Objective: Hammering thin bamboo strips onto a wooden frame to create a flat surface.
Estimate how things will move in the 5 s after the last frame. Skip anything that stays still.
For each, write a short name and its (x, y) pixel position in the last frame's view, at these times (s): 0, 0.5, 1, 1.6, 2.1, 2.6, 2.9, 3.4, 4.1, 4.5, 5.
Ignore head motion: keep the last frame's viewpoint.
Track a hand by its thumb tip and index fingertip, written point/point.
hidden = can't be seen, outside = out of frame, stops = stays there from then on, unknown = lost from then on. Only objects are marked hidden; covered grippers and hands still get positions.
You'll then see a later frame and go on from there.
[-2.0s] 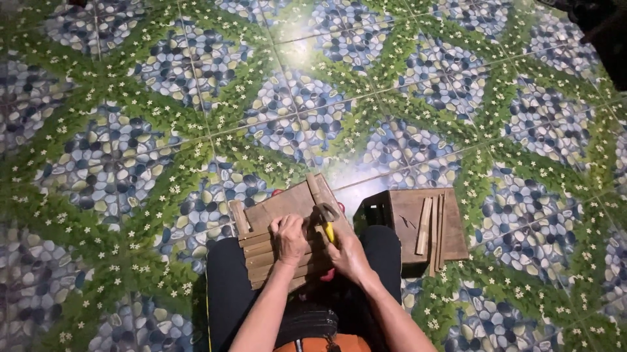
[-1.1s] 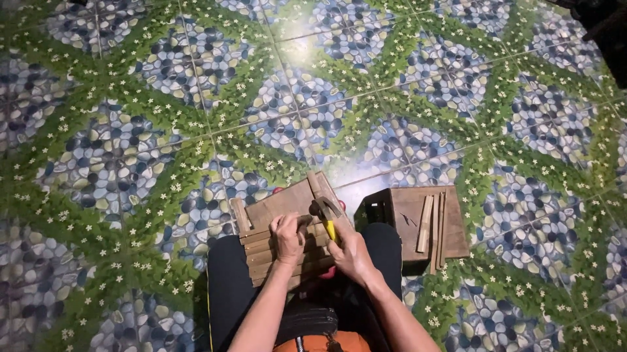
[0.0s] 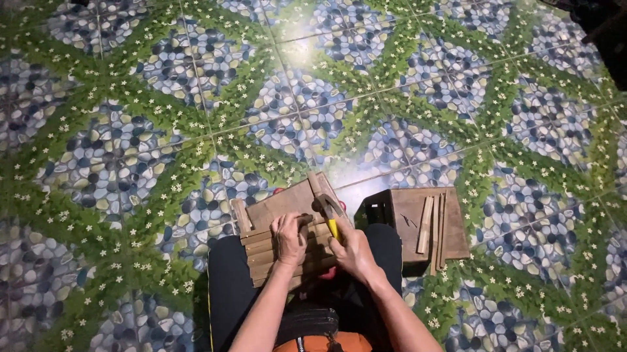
claw hammer with yellow and black handle: (336, 236) (335, 241) (337, 238) (334, 241) (334, 239) (334, 241) (334, 241) (347, 247) (348, 253) stops
left hand: (302, 229)/(304, 224) (305, 227)/(304, 226) (303, 225)/(304, 223) (307, 220)/(307, 220) (302, 226)/(305, 220) (303, 230)/(305, 219) (305, 225)/(309, 219) (304, 224)/(309, 219) (310, 224)/(320, 218) (309, 219)/(307, 220) (308, 214)/(310, 217)
right hand: (330, 241)/(326, 215) (326, 244)/(324, 218) (331, 244)/(329, 217) (328, 246)/(327, 220) (325, 243)/(323, 217) (326, 244)/(325, 221) (324, 244)/(323, 220) (337, 249)/(336, 227) (342, 253)/(335, 242) (342, 252)/(336, 244) (339, 254)/(336, 230)

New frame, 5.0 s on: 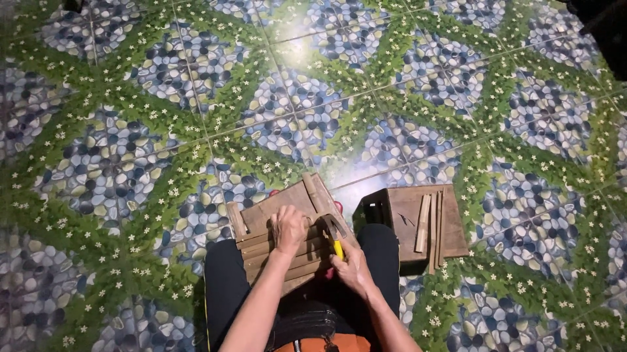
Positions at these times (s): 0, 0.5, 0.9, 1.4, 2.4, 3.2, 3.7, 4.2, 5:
claw hammer with yellow and black handle: (341, 256) (340, 257) (340, 256) (338, 250) (330, 245) stops
right hand: (335, 256)/(332, 232) (334, 257)/(328, 236) (333, 257)/(326, 243) (332, 249)/(328, 238) (321, 246)/(319, 219) stops

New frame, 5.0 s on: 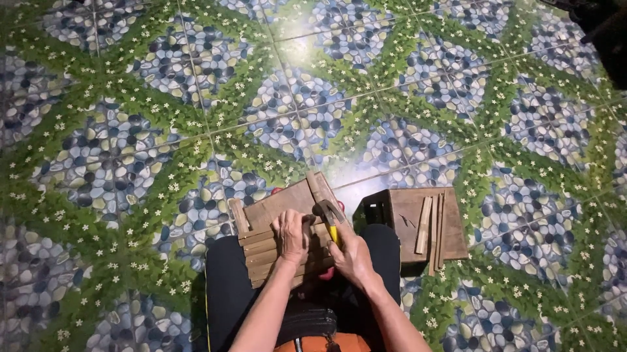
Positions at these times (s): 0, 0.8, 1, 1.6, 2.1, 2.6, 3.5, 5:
right hand: (326, 243)/(326, 214) (330, 243)/(332, 214) (322, 245)/(322, 221) (324, 242)/(321, 227) (325, 245)/(325, 223) (328, 244)/(326, 221) (324, 239)/(325, 217) (329, 244)/(334, 222)

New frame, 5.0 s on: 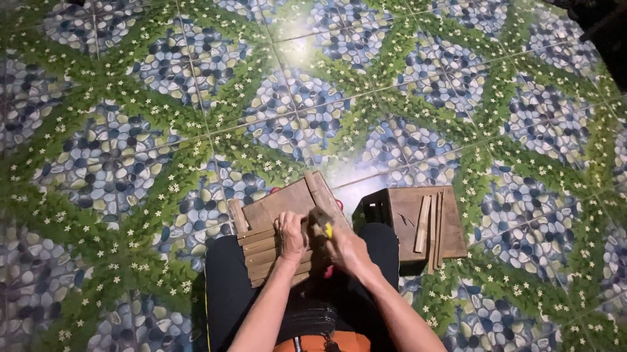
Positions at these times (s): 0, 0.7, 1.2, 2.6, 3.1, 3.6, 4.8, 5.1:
claw hammer with yellow and black handle: (331, 237) (345, 250) (336, 264) (324, 287) (324, 287) (324, 287) (318, 282) (320, 281)
small metal nail: hidden hidden hidden (326, 234) (323, 235) (324, 236) (323, 217) (323, 217)
left hand: (305, 220)/(306, 220) (301, 216)/(302, 221) (298, 213)/(298, 217) (323, 239)/(322, 223) (320, 238)/(322, 229) (321, 238)/(324, 237) (315, 214)/(313, 217) (318, 213)/(316, 216)
right hand: (327, 243)/(332, 221) (332, 251)/(337, 249) (331, 268)/(331, 248) (327, 237)/(326, 234) (325, 238)/(325, 240) (327, 240)/(329, 231) (308, 287)/(314, 276) (315, 286)/(317, 276)

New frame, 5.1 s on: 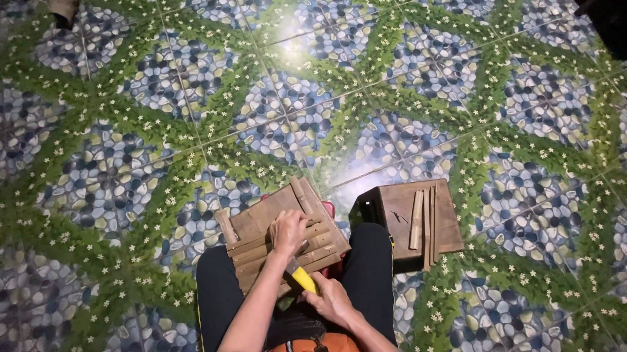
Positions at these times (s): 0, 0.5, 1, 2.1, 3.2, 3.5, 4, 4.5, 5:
claw hammer with yellow and black handle: (311, 287) (338, 280) (345, 255) (333, 279) (322, 264) (321, 263) (321, 264) (321, 270) (326, 272)
small metal nail: hidden hidden hidden hidden hidden hidden (394, 213) (330, 220) (304, 237)
left hand: (306, 219)/(305, 221) (307, 220)/(304, 221) (304, 221)/(304, 224) (337, 238)/(338, 238) (309, 244)/(307, 235) (309, 244)/(307, 235) (308, 244)/(307, 235) (311, 234)/(316, 225) (303, 236)/(304, 234)
right hand: (305, 293)/(308, 282) (329, 286)/(323, 277) (337, 254)/(336, 258) (347, 235)/(346, 236) (398, 214)/(402, 218) (401, 221)/(400, 223) (398, 218)/(399, 221) (329, 223)/(331, 229) (303, 239)/(307, 247)

